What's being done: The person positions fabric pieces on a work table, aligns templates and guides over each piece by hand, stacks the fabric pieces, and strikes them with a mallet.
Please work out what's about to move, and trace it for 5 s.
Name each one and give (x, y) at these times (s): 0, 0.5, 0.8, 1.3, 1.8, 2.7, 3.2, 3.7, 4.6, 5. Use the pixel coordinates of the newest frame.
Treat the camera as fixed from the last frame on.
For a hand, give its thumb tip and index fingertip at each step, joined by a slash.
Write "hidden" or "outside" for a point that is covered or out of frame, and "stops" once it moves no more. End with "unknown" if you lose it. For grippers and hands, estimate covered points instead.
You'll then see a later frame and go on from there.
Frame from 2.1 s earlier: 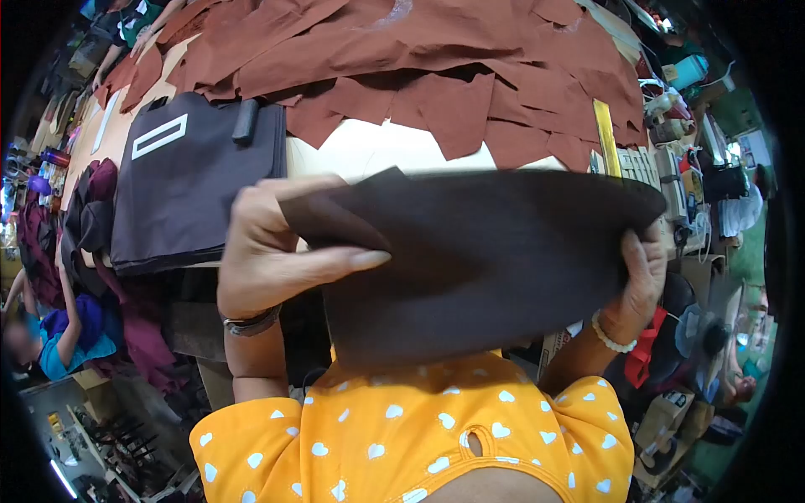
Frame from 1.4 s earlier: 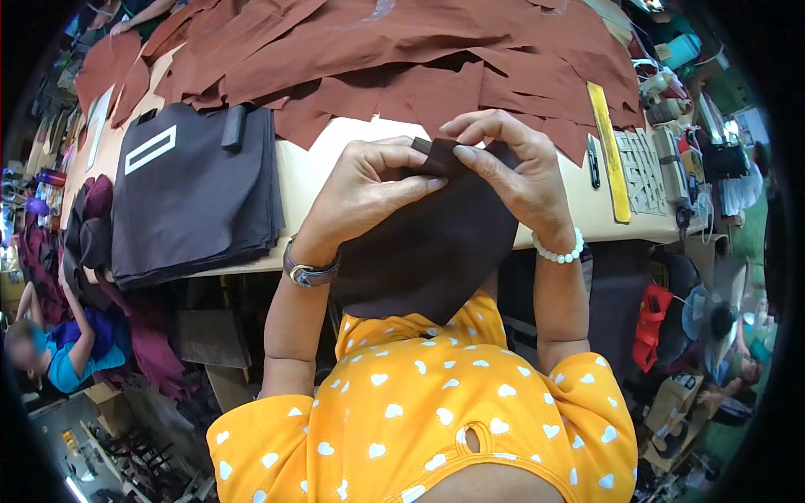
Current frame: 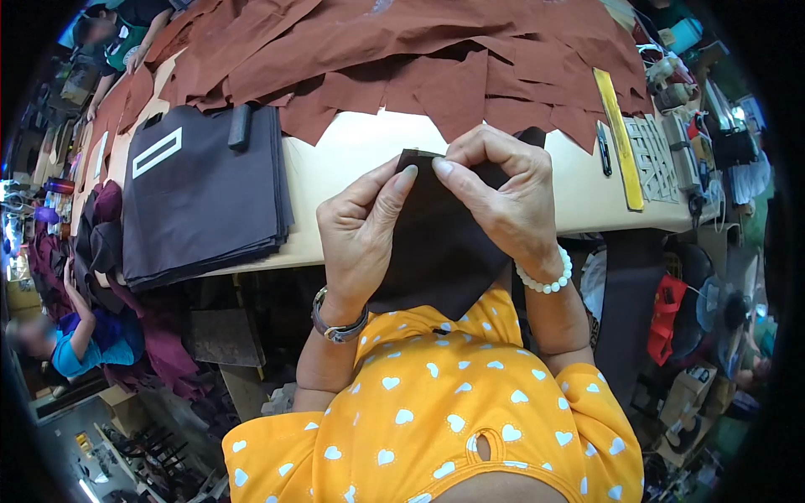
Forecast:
dark fabric piece: (438, 241) (437, 241) (437, 243) (436, 244) (423, 226) (462, 207) (435, 177) outside (419, 129) (420, 132)
left hand: (406, 181)/(408, 153) (403, 184)/(407, 157) (402, 183)/(409, 158) (404, 184)/(410, 159) (344, 142)/(345, 128) (287, 119)/(295, 109) (331, 65)/(336, 65) unknown
right hand: (444, 165)/(451, 171) (438, 168)/(447, 171) (439, 169)/(446, 171) (438, 172)/(447, 172) (473, 180)/(488, 173) (585, 205)/(590, 200) (559, 132)/(555, 123) unknown

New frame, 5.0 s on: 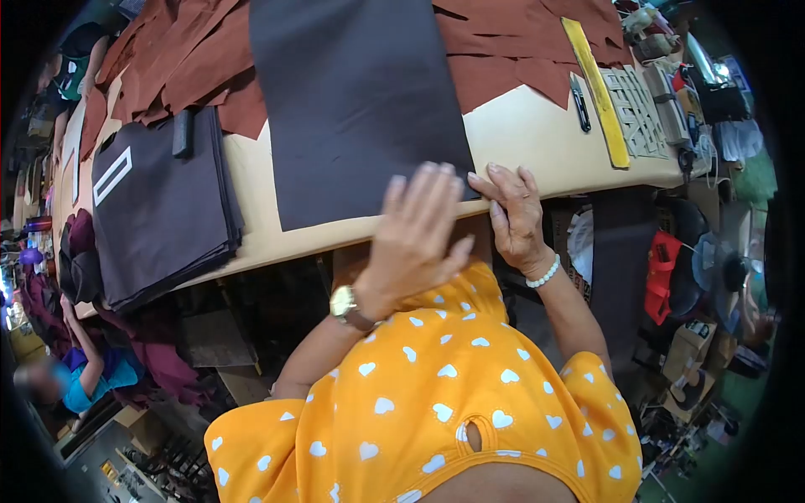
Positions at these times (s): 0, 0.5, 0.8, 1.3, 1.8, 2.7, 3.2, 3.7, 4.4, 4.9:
dark fabric piece: (358, 107) (360, 97) (361, 103) (362, 99) (367, 102) (384, 163) (380, 151) (397, 156) (397, 170) (400, 168)
black thread snips: (580, 104) (580, 104) (580, 104) (580, 104) (580, 104) (580, 104) (580, 104) (579, 91) (508, 127) (493, 126)
left hand: (460, 238)/(455, 180) (472, 231)/(474, 191) (468, 222)/(473, 192) (476, 208)/(479, 184) (456, 198)/(474, 168) (461, 280)/(477, 253) (488, 252)/(487, 219) (455, 87)/(447, 62) (469, 109)/(467, 113) (469, 112)/(472, 117)
right hand: (496, 202)/(485, 171) (497, 185)/(477, 148) (474, 99)/(455, 67) (468, 75)/(453, 47) (470, 75)/(451, 52) (502, 153)/(491, 114) (476, 90)/(477, 53) (575, 88)/(601, 79) (511, 116)/(494, 104) (499, 127)/(498, 100)

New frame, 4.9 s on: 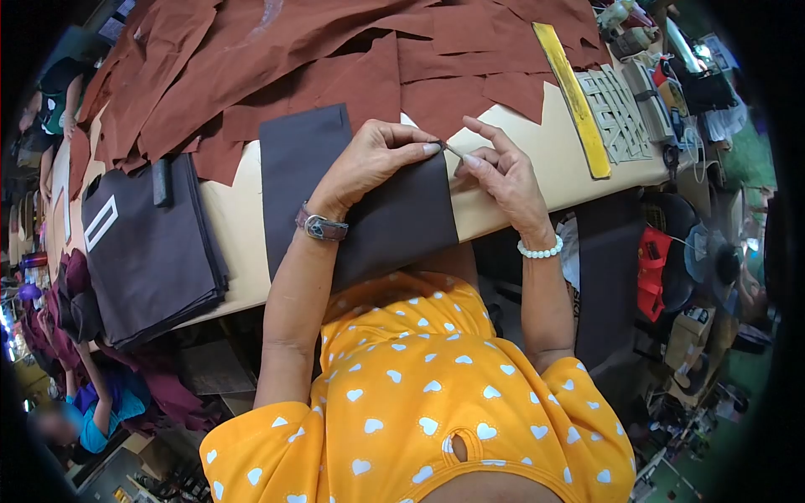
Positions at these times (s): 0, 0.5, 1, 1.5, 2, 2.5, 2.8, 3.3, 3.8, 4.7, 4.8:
dark fabric piece: (369, 211) (369, 212) (370, 212) (375, 212) (375, 211) (375, 210) (382, 184) (375, 182) (371, 149) (425, 170) (427, 169)
black thread snips: (462, 156) (461, 156) (461, 156) (540, 137) (486, 149) (569, 135) stops
right hand: (466, 159)/(465, 127) (465, 160)/(466, 124) (465, 159)/(468, 121) (537, 130)/(555, 109) (494, 151)/(508, 120) (485, 133)/(514, 95) (452, 132)/(477, 86) (371, 174)/(368, 126) (309, 199)/(315, 181) (315, 187)/(315, 191) (315, 187)/(315, 192)

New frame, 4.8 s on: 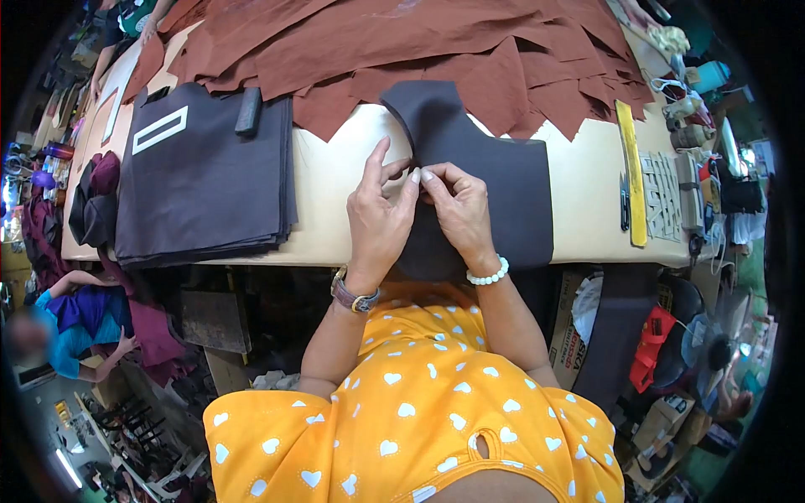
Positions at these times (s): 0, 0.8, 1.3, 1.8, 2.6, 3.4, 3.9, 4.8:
dark fabric piece: (497, 195) (493, 197) (462, 209) (443, 227) (454, 222) stops
yellow guide strip: (633, 172) (633, 172) (633, 172) (633, 172) (633, 172) (681, 159) (473, 205) (470, 192)
left hand: (409, 175)/(386, 137) (402, 170)/(388, 137) (358, 200)/(349, 165) (304, 220)/(299, 183) (401, 215)/(385, 176) (401, 215)/(376, 173) (353, 215)/(316, 178) (380, 232)/(352, 190)
right hand: (424, 173)/(418, 177) (429, 173)/(423, 175) (587, 218)/(593, 195) (615, 211)/(629, 189) (602, 238)/(624, 229) (734, 245)/(747, 243) (573, 209)/(593, 192) (578, 218)/(589, 194)

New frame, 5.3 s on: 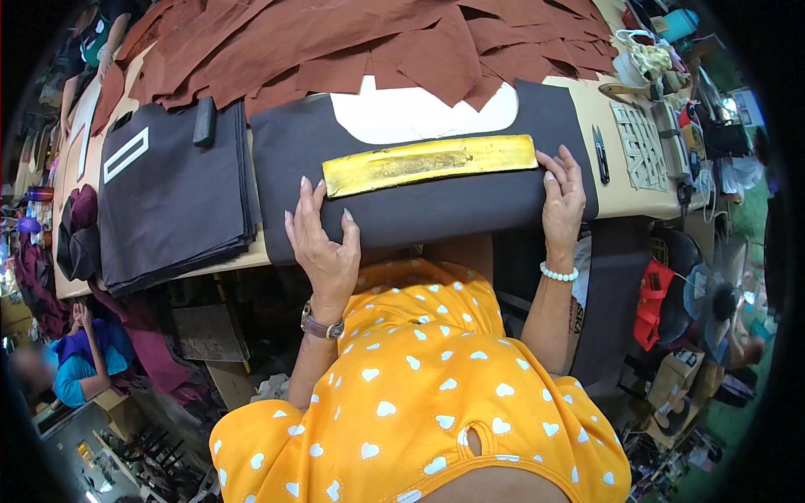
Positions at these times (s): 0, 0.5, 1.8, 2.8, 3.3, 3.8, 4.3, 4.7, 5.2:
white rectangular frame template: hidden hidden hidden (619, 139) (657, 128) (459, 157) (441, 198) stops
right hand: (551, 174)/(558, 148) (544, 176)/(556, 151) (603, 155)/(601, 150) (632, 106)/(635, 109) (664, 95)/(664, 103) (535, 172)/(541, 138) (499, 179)/(506, 151) (499, 179)/(511, 151) (508, 186)/(520, 163)

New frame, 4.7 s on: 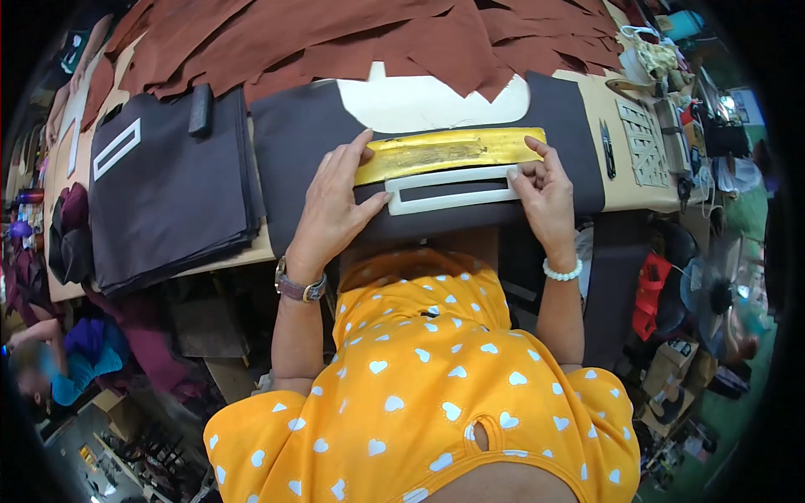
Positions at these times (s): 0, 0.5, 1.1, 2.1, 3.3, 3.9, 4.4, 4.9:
dark fabric piece: (430, 189) (430, 189) (430, 189) (430, 189) (430, 189) (434, 185) (258, 183) (175, 159)
yellow guide strip: (450, 151) (453, 152) (448, 148) (448, 148) (627, 110) (622, 128) stops
white rectangular frame template: (453, 190) (451, 190) (463, 187) (453, 188) (453, 188) (456, 190) (196, 177) (109, 152)
left hand: (382, 196)/(369, 132) (386, 195)/(374, 135) (385, 228)/(400, 201) (384, 233)/(399, 200) (311, 177)/(281, 150) (294, 171)/(291, 173) (95, 220)/(85, 196) (67, 186)/(52, 176)
right hand: (514, 172)/(525, 144) (521, 179)/(533, 156) (387, 241)/(411, 183) (487, 229)/(490, 188) (640, 136)/(647, 128) (592, 136)/(598, 137) (393, 37)/(383, 11) (210, 60)/(194, 16)

